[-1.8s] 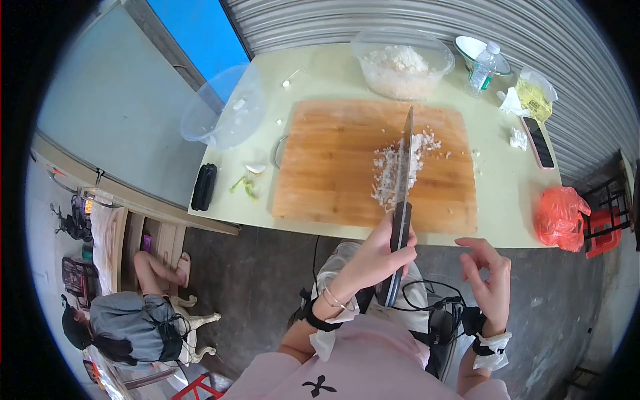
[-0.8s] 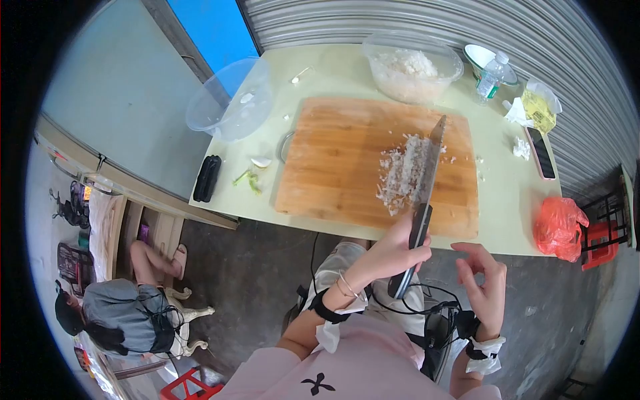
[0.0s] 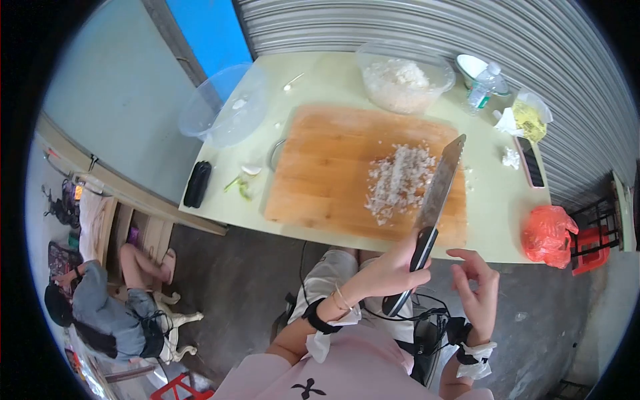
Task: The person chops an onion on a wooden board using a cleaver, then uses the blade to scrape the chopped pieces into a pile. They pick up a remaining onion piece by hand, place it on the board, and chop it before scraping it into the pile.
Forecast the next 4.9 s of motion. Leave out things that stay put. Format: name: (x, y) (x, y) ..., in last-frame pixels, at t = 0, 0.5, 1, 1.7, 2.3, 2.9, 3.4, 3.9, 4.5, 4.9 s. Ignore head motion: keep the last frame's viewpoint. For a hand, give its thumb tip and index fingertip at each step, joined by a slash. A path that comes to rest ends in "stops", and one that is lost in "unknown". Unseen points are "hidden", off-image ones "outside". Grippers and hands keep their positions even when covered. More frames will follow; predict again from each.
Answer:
steel cleaver with black handle: (430, 217) (448, 217) (427, 204) (416, 210) (400, 205) (389, 205) (378, 204) (372, 205) (369, 205) (385, 205)
pile of chopped onion: (401, 181) (401, 181) (391, 177) (381, 183) (364, 185) (369, 177) (369, 177) (369, 177) (369, 177) (391, 176)
left hand: (428, 274)/(434, 240) (451, 267)/(450, 228) (432, 249)/(428, 239) (425, 256)/(421, 235) (411, 259)/(409, 223) (400, 257)/(401, 222) (392, 253)/(393, 225) (388, 253)/(386, 227) (388, 252)/(385, 226) (402, 254)/(397, 228)
right hand: (454, 267)/(453, 253) (446, 247)/(461, 216) (419, 228)/(438, 197) (412, 234)/(429, 201) (395, 241)/(413, 197) (382, 237)/(401, 192) (377, 235)/(390, 189) (369, 240)/(378, 187) (368, 241)/(377, 185) (383, 246)/(396, 192)

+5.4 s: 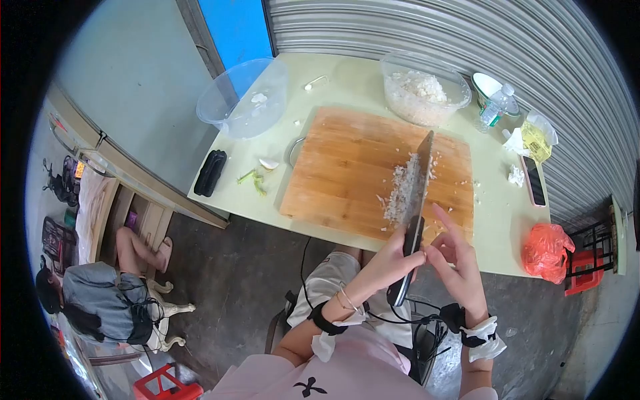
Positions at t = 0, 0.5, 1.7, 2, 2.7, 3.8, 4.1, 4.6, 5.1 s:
steel cleaver with black handle: (416, 209) (418, 207) (402, 202) (398, 207) (400, 213) (387, 200) (389, 198) (391, 201) (397, 208)
left hand: (425, 255)/(421, 233) (424, 263)/(427, 222) (403, 258)/(405, 232) (396, 266)/(400, 234) (393, 272)/(400, 242) (383, 256)/(388, 229) (386, 254)/(390, 227) (387, 258)/(391, 230) (393, 263)/(398, 236)
right hand: (426, 251)/(433, 210) (409, 266)/(433, 209) (451, 242)/(459, 223) (455, 240)/(462, 225) (454, 246)/(462, 232) (453, 245)/(460, 231) (450, 244)/(459, 230) (453, 245)/(460, 230) (456, 247)/(463, 233)

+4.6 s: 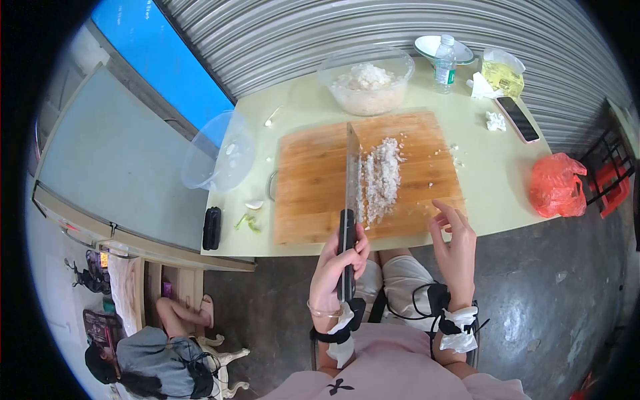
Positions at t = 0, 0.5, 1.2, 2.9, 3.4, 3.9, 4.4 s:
steel cleaver with black handle: (350, 203) (359, 207) (364, 201) (364, 206) stops
left hand: (363, 257)/(362, 229) (371, 260)/(370, 232) (376, 255)/(377, 226) (377, 262)/(378, 232) (377, 254)/(376, 232) (379, 256)/(377, 232) (376, 268)/(378, 235)

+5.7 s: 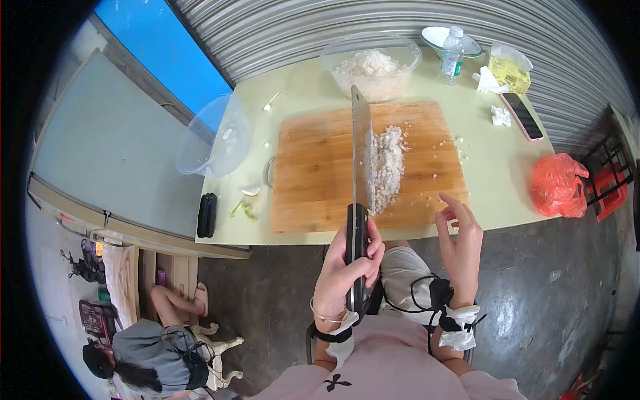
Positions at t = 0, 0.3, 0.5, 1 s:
left hand: (375, 264)/(375, 229) (380, 251)/(380, 222) (376, 252)/(378, 222) (370, 255)/(370, 225)

